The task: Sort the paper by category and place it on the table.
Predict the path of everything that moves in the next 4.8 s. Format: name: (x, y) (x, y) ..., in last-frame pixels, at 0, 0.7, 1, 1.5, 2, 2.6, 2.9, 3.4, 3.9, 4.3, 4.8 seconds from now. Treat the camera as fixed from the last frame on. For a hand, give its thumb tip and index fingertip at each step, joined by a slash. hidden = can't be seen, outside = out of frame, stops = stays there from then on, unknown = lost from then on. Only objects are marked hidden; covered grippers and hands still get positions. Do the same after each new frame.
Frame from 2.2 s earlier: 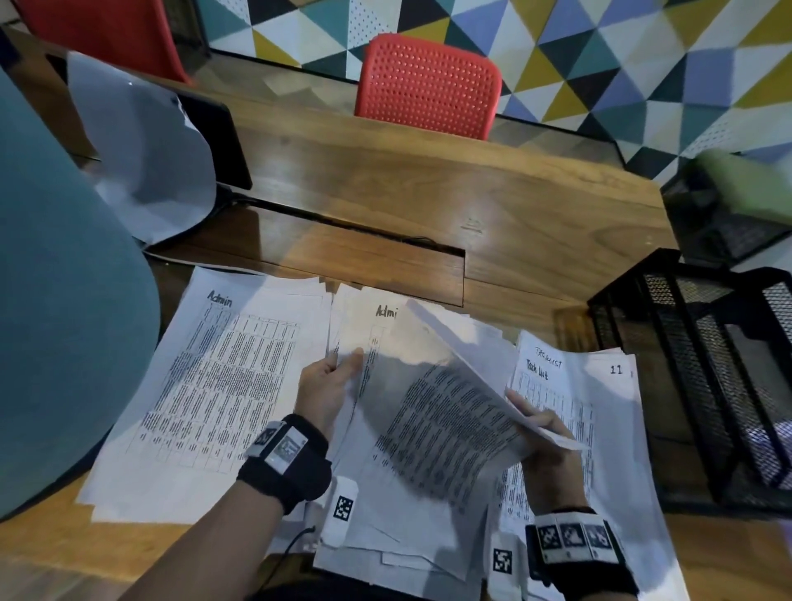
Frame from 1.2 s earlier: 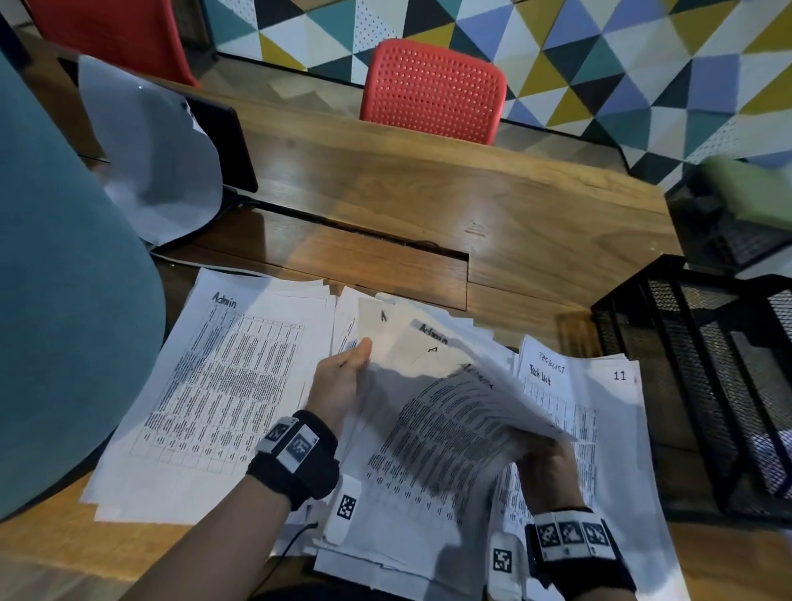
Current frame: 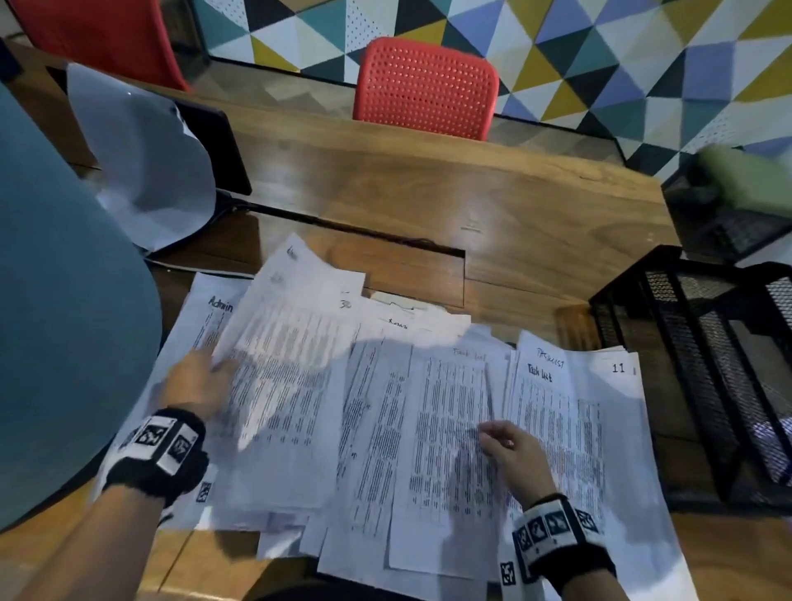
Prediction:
sheaf of Admin papers marked 30: (282, 384) (237, 390) (237, 390) (237, 390) (237, 390) hidden hidden hidden hidden hidden hidden
printed Task List sheet: (445, 456) (445, 456) (452, 447) (479, 390) (585, 427) stops
printed sheet headed ADMIN: hidden hidden hidden (367, 430) (405, 439) (257, 420) (223, 422) (223, 422) hidden hidden hidden
printed sheet headed Admin: hidden hidden hidden hidden hidden (397, 447) (397, 447) (414, 428) (260, 400) (239, 396) (239, 396)
sheaf of Task List papers with black scribble: hidden hidden hidden hidden hidden hidden hidden hidden (439, 445) (439, 445) (429, 389)
left hand: (232, 357)/(226, 362) (411, 395)/(375, 377) (434, 407)/(413, 384) (365, 355)/(369, 356) (392, 386)/(392, 393) (252, 344)/(222, 316) (377, 385)/(354, 371) (378, 370)/(372, 387) (213, 349)/(191, 337) (422, 400)/(382, 386) (379, 390)/(375, 369)
right hand: (481, 436)/(479, 432) (472, 431)/(487, 415) (484, 433)/(496, 419) (526, 400)/(520, 408) (537, 419)/(560, 393) (481, 438)/(499, 431) (460, 442)/(479, 443) (492, 425)/(484, 427) (474, 450)/(476, 451) (469, 459)/(475, 458) (472, 424)/(493, 417)

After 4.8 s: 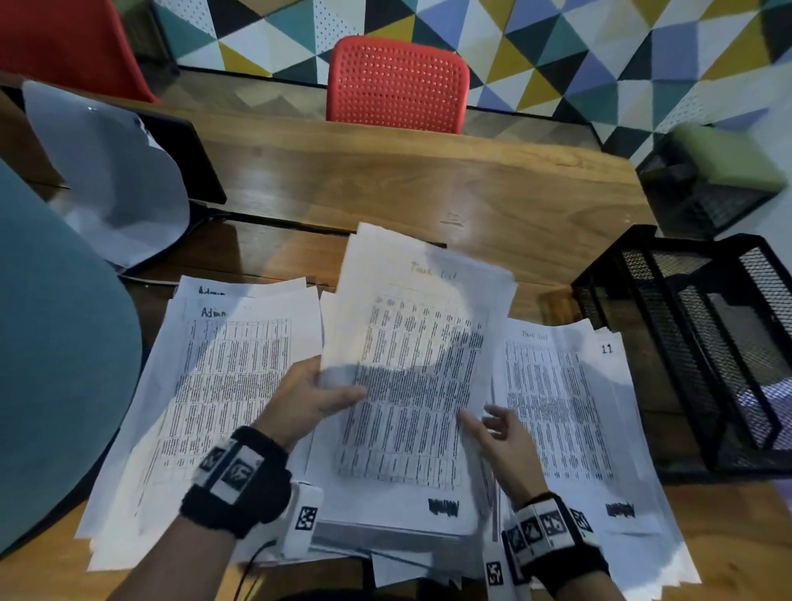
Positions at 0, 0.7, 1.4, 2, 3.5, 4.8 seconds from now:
sheaf of Task List papers with black scribble: (415, 384) (429, 419) (427, 420) (431, 430) (430, 436) (576, 428)
left hand: (365, 389)/(361, 369) (357, 350)/(368, 357) (363, 365)/(376, 367) (368, 358)/(332, 331) (361, 344)/(372, 338) (385, 390)/(328, 354)
right hand: (462, 415)/(483, 407) (510, 394)/(503, 392) (505, 388)/(504, 381) (496, 395)/(491, 398) (514, 406)/(518, 385) (638, 414)/(639, 414)

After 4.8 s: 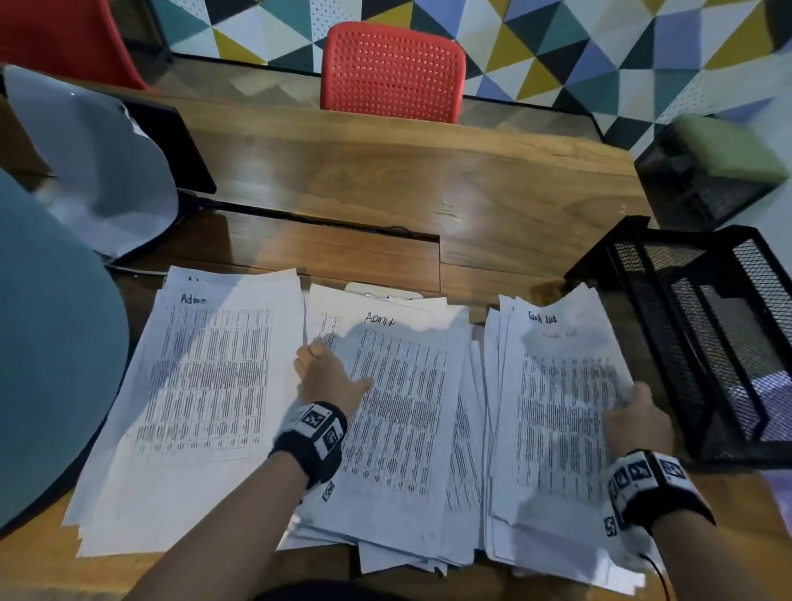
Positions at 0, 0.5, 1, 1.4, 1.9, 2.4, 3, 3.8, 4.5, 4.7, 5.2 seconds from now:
sheaf of Admin papers marked 16: (394, 421) (405, 434) (368, 412) (430, 406) (417, 420) (423, 424) (376, 365) (211, 382) stops
sheaf of papers headed Task List, marked 5: hidden hidden hidden hidden hidden hidden hidden (411, 435) (381, 400) (376, 397) (417, 439)
left hand: (374, 381)/(318, 345) (366, 380)/(350, 375) (333, 361)/(318, 354) (365, 334)/(358, 367) (348, 351)/(357, 362) (345, 329)/(354, 351) (337, 348)/(324, 346) (372, 374)/(328, 365) (353, 360)/(319, 365) (332, 359)/(268, 333) (360, 361)/(362, 356)
right hand: (626, 405)/(627, 406) (452, 401)/(470, 401) (392, 382)/(408, 388) (491, 383)/(494, 381) (494, 394)/(504, 404) (490, 407)/(490, 388) (468, 356)/(464, 358) (459, 382)/(478, 373) (477, 372)/(487, 372) (469, 355)/(457, 360) (448, 387)/(479, 371)

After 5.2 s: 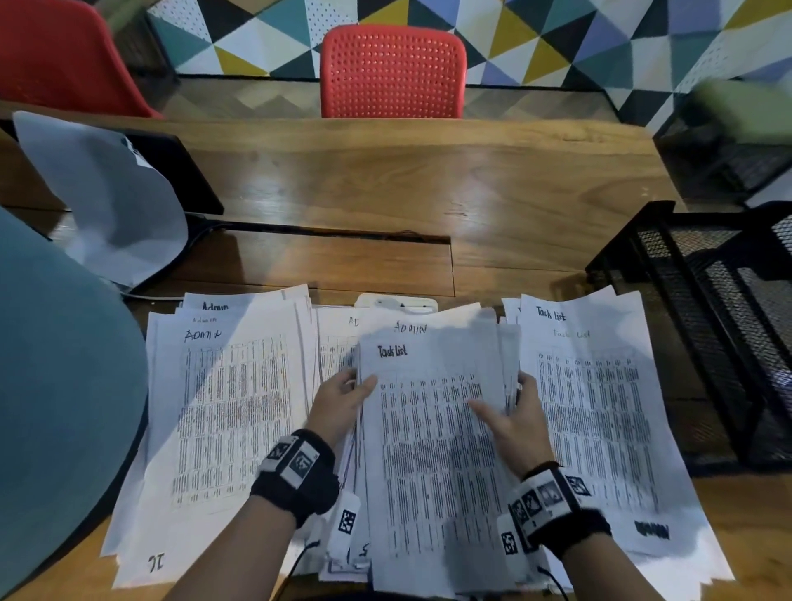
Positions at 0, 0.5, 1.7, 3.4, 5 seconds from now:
sheaf of papers headed Task List, marked 5: (439, 452) (426, 445) (433, 448) (429, 445) (439, 429)
left hand: (376, 375)/(378, 369) (360, 383)/(347, 354) (396, 329)/(383, 346) (360, 353)/(357, 362) (394, 364)/(384, 371)
right hand: (468, 397)/(500, 378) (514, 408)/(503, 407) (502, 401)/(505, 378) (506, 397)/(502, 395) (526, 402)/(519, 392)

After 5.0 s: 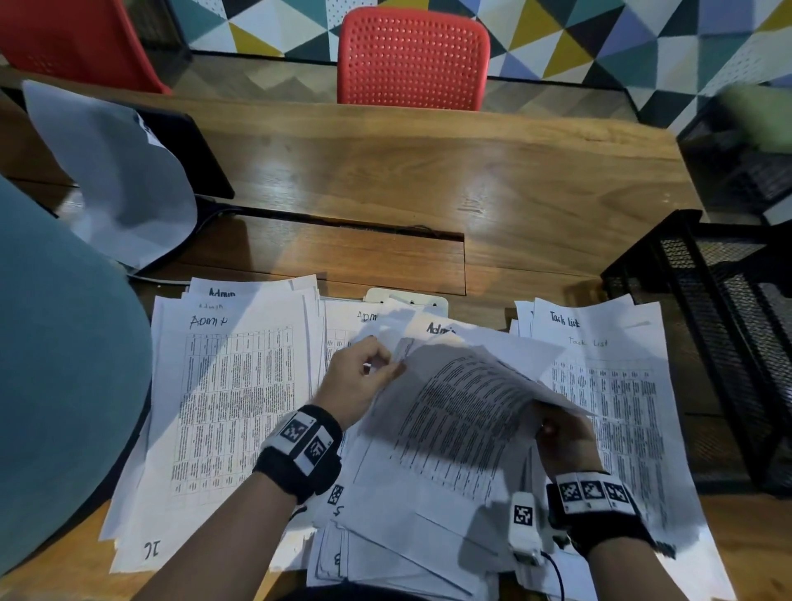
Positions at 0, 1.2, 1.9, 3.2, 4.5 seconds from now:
sheaf of papers headed Task List, marked 5: (448, 434) (499, 399) (248, 409) (235, 410) (235, 410)
left hand: (403, 364)/(393, 370) (447, 372)/(417, 333) (205, 401)/(171, 370) (404, 367)/(401, 368) (405, 383)/(399, 363)
right hand: (534, 408)/(529, 400) (577, 357)/(571, 356) (463, 407)/(503, 392) (493, 382)/(516, 332) (511, 402)/(509, 407)

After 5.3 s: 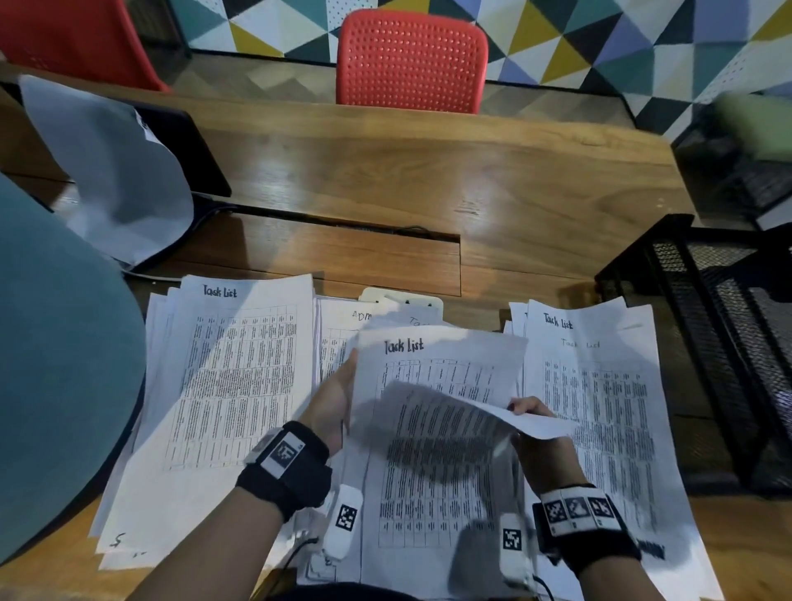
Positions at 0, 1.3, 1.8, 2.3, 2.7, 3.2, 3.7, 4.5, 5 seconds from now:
sheaf of Task List papers with faint heading: (439, 452) (588, 412) (569, 395) (569, 395) (595, 404) stops
sheaf of Admin papers marked 13: hidden (416, 459) (416, 456) (408, 460) (405, 454) (425, 449) (421, 466) (433, 462) (439, 461)
left hand: (358, 347)/(390, 364) (389, 405)/(342, 374) (392, 395)/(382, 401) (374, 395)/(367, 382) (376, 390)/(369, 380) (348, 352)/(352, 362) (349, 338)/(400, 374) (409, 362)/(392, 369) (374, 315)/(379, 347)
right hand: (505, 402)/(507, 399) (657, 381)/(665, 379) (483, 387)/(524, 358) (491, 384)/(487, 377) (476, 377)/(506, 365) (509, 401)/(502, 396) (478, 425)/(478, 415) (501, 407)/(498, 398) (506, 420)/(519, 389)

